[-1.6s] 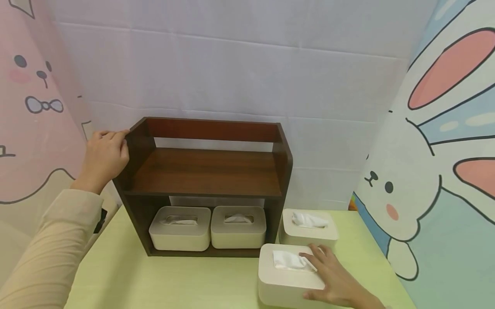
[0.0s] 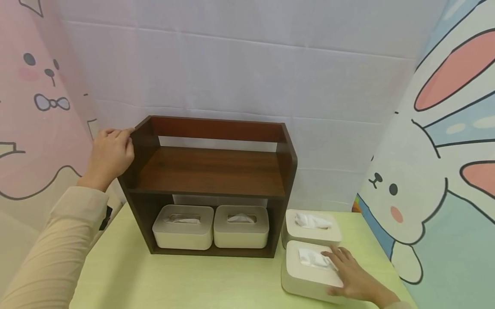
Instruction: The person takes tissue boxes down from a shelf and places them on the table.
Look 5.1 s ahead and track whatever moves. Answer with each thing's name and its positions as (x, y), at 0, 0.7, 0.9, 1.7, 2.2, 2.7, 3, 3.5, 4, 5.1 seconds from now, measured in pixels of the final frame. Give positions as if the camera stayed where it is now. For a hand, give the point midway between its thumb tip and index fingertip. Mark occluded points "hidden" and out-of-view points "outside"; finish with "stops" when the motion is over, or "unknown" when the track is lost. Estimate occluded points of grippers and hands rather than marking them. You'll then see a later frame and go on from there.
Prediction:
right hand: (323, 271) (329, 271) (329, 271) (320, 262) (300, 255) (273, 260) (258, 258) (240, 235) (236, 217) (238, 216)

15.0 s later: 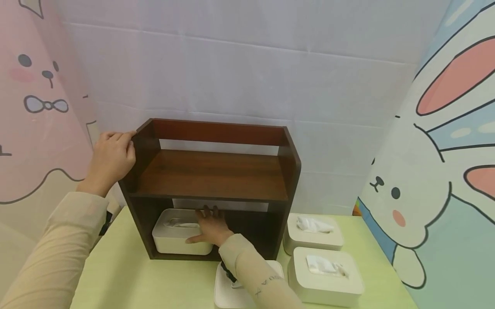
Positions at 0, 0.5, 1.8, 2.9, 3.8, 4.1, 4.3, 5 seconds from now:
cream tissue box: (183, 231) (183, 232) (182, 234) (183, 236) (180, 252) (175, 263) (174, 271) (166, 290)
right hand: (190, 226) (189, 230) (189, 233) (186, 237) (185, 253) (182, 264) (179, 272) (172, 293)

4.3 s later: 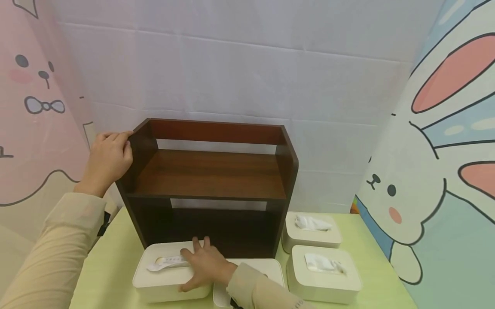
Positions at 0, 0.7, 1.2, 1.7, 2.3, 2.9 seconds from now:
cream tissue box: (173, 270) (165, 288) (163, 294) stops
right hand: (179, 271) (172, 291) (172, 297) (171, 301) (173, 290) (201, 255)

